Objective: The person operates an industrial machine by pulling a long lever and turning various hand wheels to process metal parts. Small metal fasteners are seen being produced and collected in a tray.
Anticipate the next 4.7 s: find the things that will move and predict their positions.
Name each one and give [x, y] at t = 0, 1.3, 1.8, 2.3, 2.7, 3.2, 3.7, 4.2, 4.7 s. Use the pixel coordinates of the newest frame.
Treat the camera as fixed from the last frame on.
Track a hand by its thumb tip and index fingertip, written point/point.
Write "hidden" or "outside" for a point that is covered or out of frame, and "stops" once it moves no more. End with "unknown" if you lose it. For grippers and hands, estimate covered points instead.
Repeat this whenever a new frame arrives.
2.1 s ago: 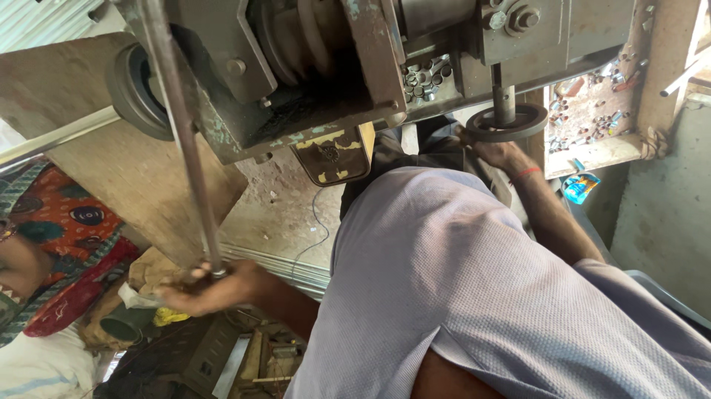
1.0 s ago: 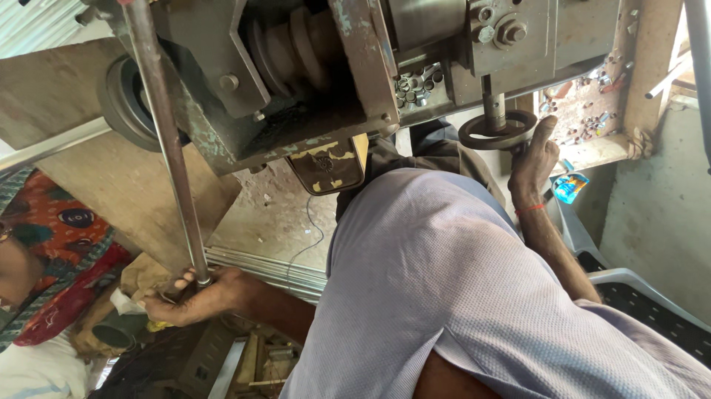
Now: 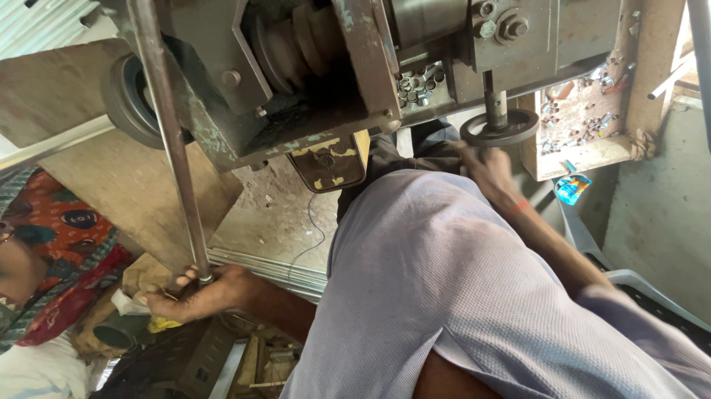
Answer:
right hand: [473, 137]/[471, 144] [475, 142]/[469, 143] [564, 110]/[517, 119] [541, 122]/[511, 150] [515, 132]/[508, 141] [488, 135]/[486, 124] [485, 142]/[480, 136] [561, 111]/[516, 119] [513, 129]/[500, 154]

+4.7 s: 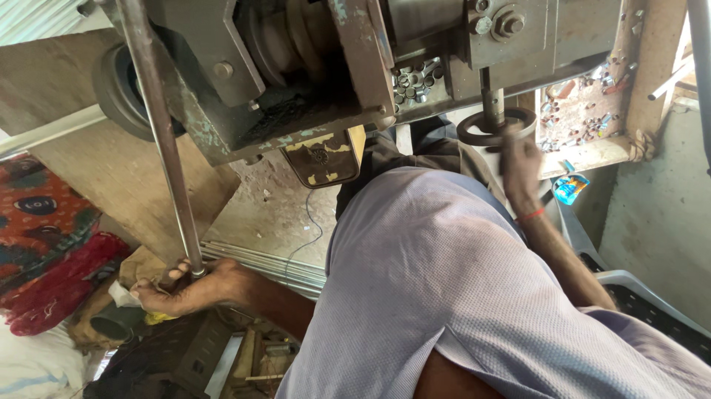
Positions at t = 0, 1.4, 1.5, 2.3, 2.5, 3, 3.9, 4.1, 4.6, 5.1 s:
right hand: [508, 129]/[496, 153] [472, 143]/[470, 148] [491, 133]/[481, 151] [554, 111]/[520, 136] [465, 138]/[468, 149] [473, 149]/[465, 144] [479, 139]/[473, 149] [550, 116]/[511, 123] [561, 111]/[513, 122] [502, 131]/[488, 144]

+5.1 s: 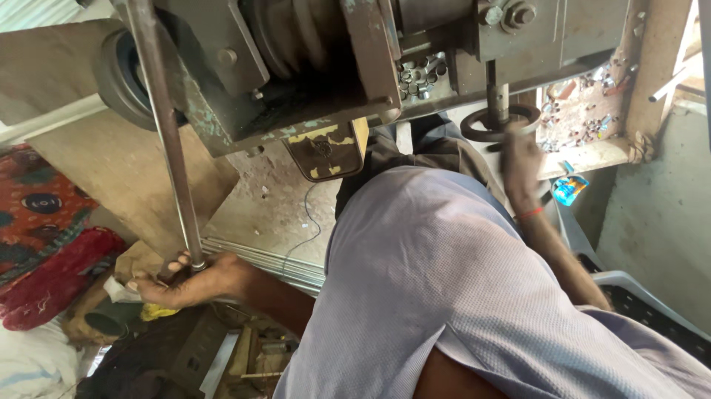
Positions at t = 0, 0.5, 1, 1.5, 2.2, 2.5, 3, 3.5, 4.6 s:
right hand: [506, 128]/[491, 142] [478, 152]/[479, 154] [477, 148]/[473, 145] [495, 132]/[482, 146] [570, 104]/[519, 114] [475, 131]/[472, 144] [478, 143]/[476, 140] [490, 140]/[483, 145] [566, 100]/[514, 110]

